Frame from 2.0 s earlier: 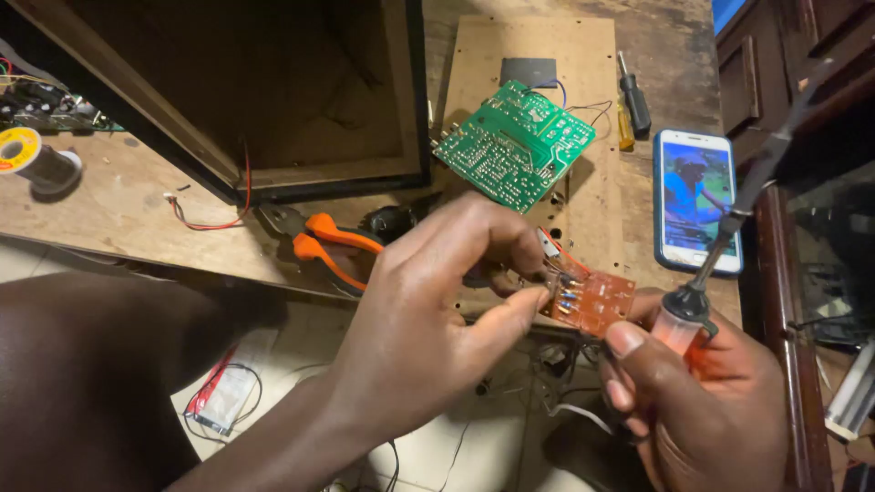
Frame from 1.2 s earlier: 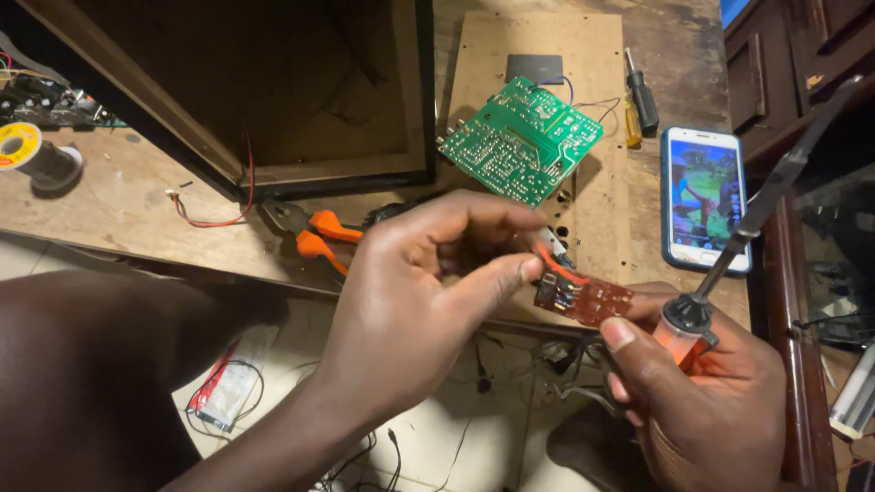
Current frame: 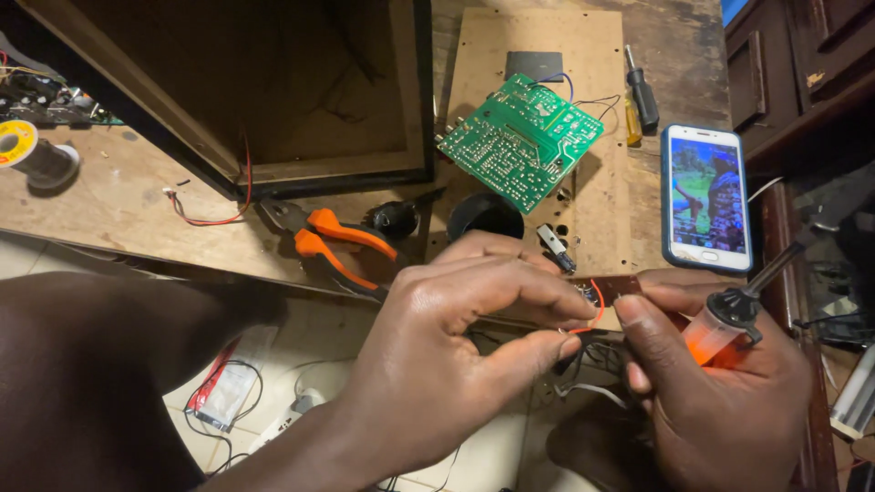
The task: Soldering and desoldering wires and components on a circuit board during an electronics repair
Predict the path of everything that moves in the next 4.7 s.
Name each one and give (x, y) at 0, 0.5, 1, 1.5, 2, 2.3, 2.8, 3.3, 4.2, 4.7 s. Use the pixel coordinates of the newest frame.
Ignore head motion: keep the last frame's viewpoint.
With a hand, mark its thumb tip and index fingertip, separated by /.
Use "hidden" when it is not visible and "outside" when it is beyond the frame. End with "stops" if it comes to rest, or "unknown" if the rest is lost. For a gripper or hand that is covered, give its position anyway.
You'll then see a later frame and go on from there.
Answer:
small brown and green circuit board with red wire: (607, 292) (597, 299) (594, 299) (597, 294) (616, 291) (604, 298) (597, 302) (590, 307) (599, 306) (518, 228)
soldering iron with glowing orange handle: (760, 283) (753, 275) (745, 270) (742, 267) (764, 265) (751, 276) (738, 292) (725, 289) (742, 299) (667, 293)
left hand: (564, 348)/(578, 316) (532, 297)/(536, 273) (502, 262)/(507, 240) (526, 285)/(531, 265) (594, 338)/(589, 316) (572, 320)/(574, 313) (560, 307)/(558, 285) (552, 311)/(553, 286) (554, 294)/(560, 277) (504, 217)/(522, 203)
right hand: (632, 322)/(649, 304) (631, 323)/(635, 310) (625, 322)/(632, 315) (626, 318)/(628, 305) (636, 316)/(634, 305) (628, 329)/(638, 315) (601, 350)/(624, 337) (589, 359)/(603, 346) (593, 359)/(626, 334) (666, 338)/(585, 334)

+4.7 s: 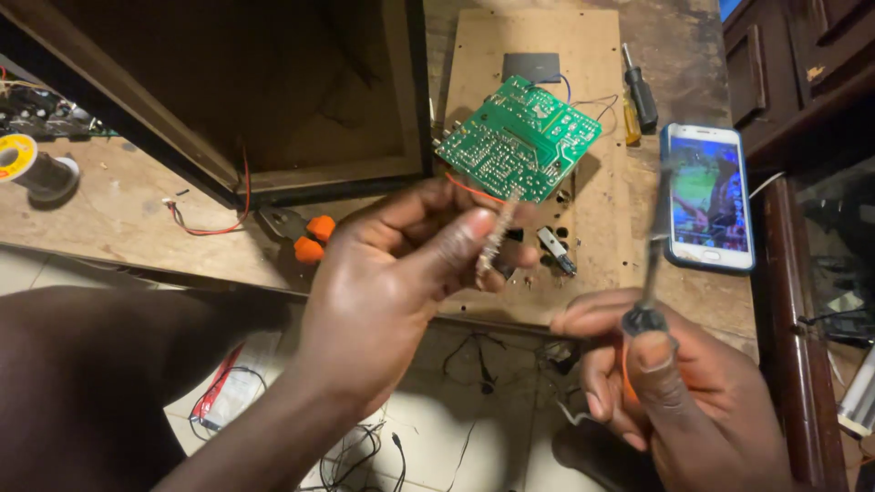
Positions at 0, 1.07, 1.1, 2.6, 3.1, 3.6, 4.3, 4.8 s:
small brown and green circuit board with red wire: (498, 235) (455, 200) (457, 199) (596, 307) (599, 310) (549, 255) (462, 214) (465, 212)
soldering iron with glowing orange handle: (648, 292) (558, 324) (558, 322) (705, 249) (706, 262) (659, 268) (572, 322) (566, 324)
left hand: (483, 225)/(501, 210) (438, 204)/(451, 178) (438, 202)/(451, 178) (551, 270)/(553, 259) (561, 299)/(570, 279) (528, 252)/(542, 232) (452, 216)/(460, 196) (447, 214)/(410, 180)
right hand: (648, 338)/(571, 336) (559, 378)/(541, 392) (559, 377)/(541, 391) (626, 316)/(623, 310) (608, 338)/(614, 314) (646, 316)/(588, 313) (578, 374)/(561, 380) (578, 379)/(555, 389)

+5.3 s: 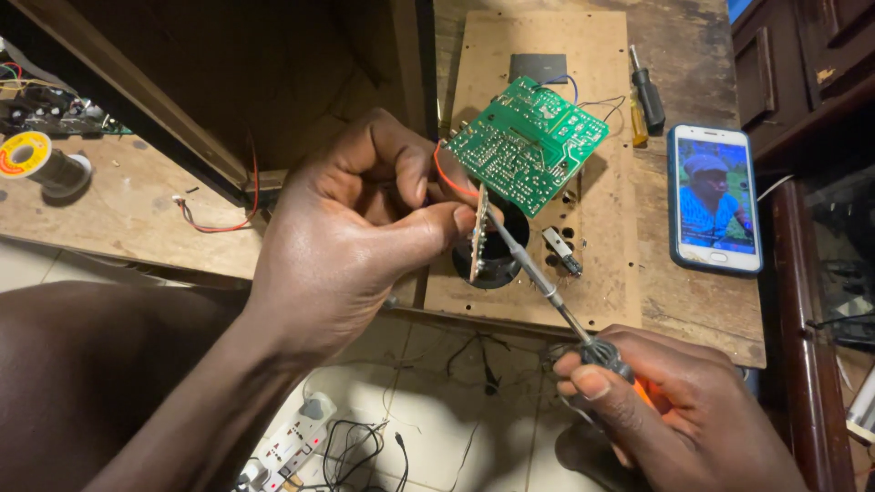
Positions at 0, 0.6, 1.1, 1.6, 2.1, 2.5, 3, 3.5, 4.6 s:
small brown and green circuit board with red wire: (479, 232) (480, 235) (462, 225) (451, 239) (452, 235) (458, 236) (461, 230) (460, 225) (481, 213)
left hand: (465, 230)/(411, 202) (455, 231)/(442, 171) (450, 215)/(456, 179) (440, 206)/(438, 183) (446, 202)/(437, 183) (452, 205)/(445, 184) (449, 203)/(448, 185) (447, 197)/(444, 178) (462, 213)/(483, 190)
right hand: (581, 384)/(566, 390) (582, 386)/(571, 385) (582, 383)/(570, 383) (574, 387)/(567, 384) (572, 387)/(567, 386) (570, 384)/(563, 384) (570, 384)/(563, 390) (572, 378)/(561, 386) (570, 377)/(549, 404)

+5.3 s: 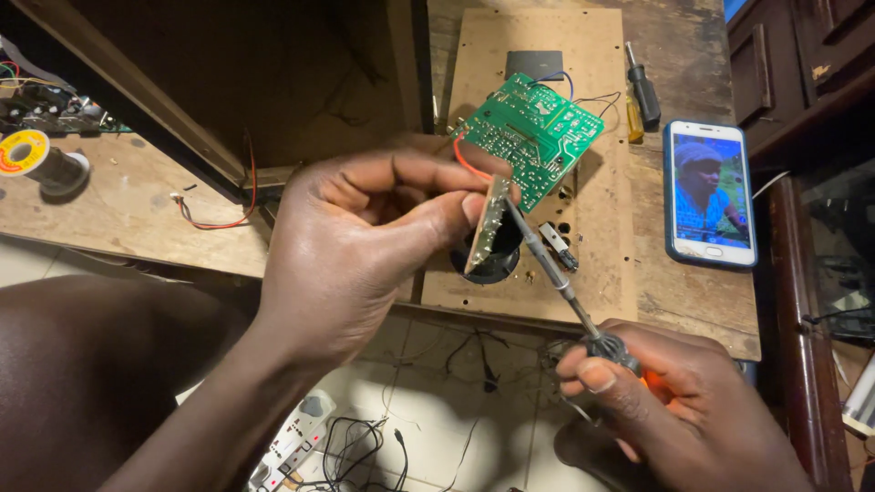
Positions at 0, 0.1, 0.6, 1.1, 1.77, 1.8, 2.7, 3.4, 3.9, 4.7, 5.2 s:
small brown and green circuit board with red wire: (488, 224) (490, 213) (500, 239) (484, 237) (476, 183) (477, 183) (487, 210) (482, 214) (486, 222) (493, 202) (496, 203)
soldering iron with glowing orange handle: (587, 321) (591, 323) (592, 325) (595, 325) (593, 319) (594, 319) (595, 328) (586, 345) (581, 348) (601, 335) (601, 334)
left hand: (479, 206)/(478, 201) (472, 201)/(486, 195) (471, 227)/(477, 147) (465, 208)/(473, 127) (464, 201)/(494, 134) (461, 205)/(497, 140) (470, 269)/(506, 172) (458, 271)/(500, 168) (460, 278)/(503, 182) (505, 283)/(507, 168) (499, 280)/(518, 170)
right hand: (586, 373)/(566, 390) (591, 374)/(571, 388) (591, 378)/(575, 387) (596, 375)/(580, 390) (592, 375)/(579, 403) (593, 375)/(580, 403) (594, 382)/(605, 421) (606, 398)/(577, 448) (597, 398)/(576, 454) (618, 383)/(602, 445) (615, 384)/(598, 434)

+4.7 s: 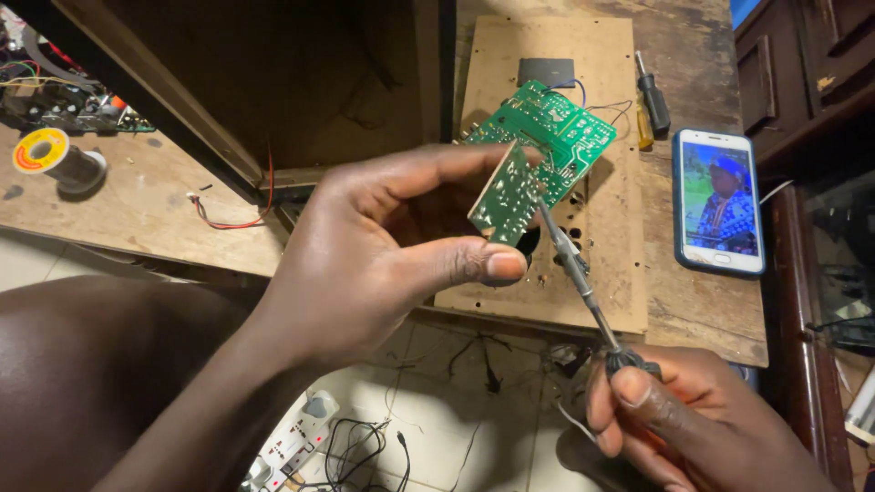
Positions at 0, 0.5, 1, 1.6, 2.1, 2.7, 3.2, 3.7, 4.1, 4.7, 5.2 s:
small brown and green circuit board with red wire: (506, 195) (508, 197) (506, 197) (496, 223) (501, 223) (509, 233) (503, 220) (510, 204) (511, 207) (513, 222) (519, 234)
soldering iron with glowing orange handle: (606, 332) (605, 331) (604, 335) (614, 365) (623, 366) (614, 348) (605, 340) (609, 336) (624, 330) stops
left hand: (517, 276)/(520, 162) (510, 274)/(530, 165) (515, 273)/(530, 165) (488, 300)/(517, 194) (493, 305)/(525, 189) (492, 300)/(527, 202) (498, 299)/(524, 198) (488, 246)/(525, 241) (491, 256)/(533, 219) (493, 294)/(535, 187) (495, 305)/(544, 203)
right hand: (622, 380)/(605, 441) (619, 381)/(601, 431) (639, 378)/(598, 440) (648, 405)/(646, 488) (665, 414)/outside (632, 389)/(637, 458) (605, 396)/(661, 442) (616, 393)/(681, 425) (625, 384)/(653, 415) (622, 380)/(659, 419) (624, 383)/(660, 418)

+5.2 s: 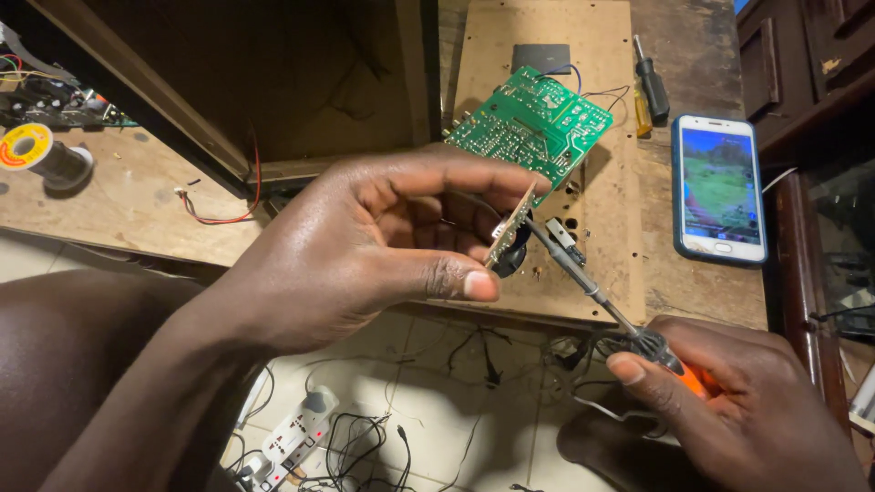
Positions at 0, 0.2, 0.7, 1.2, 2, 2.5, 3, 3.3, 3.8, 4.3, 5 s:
small brown and green circuit board with red wire: (510, 227) (511, 230) (510, 234) (512, 244) (498, 230) (487, 211) (488, 187) (498, 193) (504, 189) (500, 209) (497, 219)
soldering iron with glowing orange handle: (623, 323) (624, 324) (622, 321) (614, 314) (567, 323) (587, 333) (615, 333) (606, 335) (601, 348) (607, 366) (604, 370)
left hand: (487, 300)/(536, 195) (483, 297)/(535, 197) (487, 304)/(536, 200) (473, 286)/(531, 212) (459, 253)/(514, 189) (468, 270)/(500, 177) (474, 252)/(505, 161) (476, 258)/(518, 190) (454, 211)/(497, 259) (447, 225)/(499, 262) (445, 244)/(500, 259)
right hand: (623, 377)/(659, 412) (623, 376)/(659, 408) (625, 373)/(657, 404) (615, 365)/(668, 395) (590, 361)/(573, 434) (590, 387)/(610, 435) (622, 380)/(623, 439) (616, 384)/(622, 447) (619, 397)/(616, 461) (629, 408)/(623, 477) (623, 418)/(630, 486)

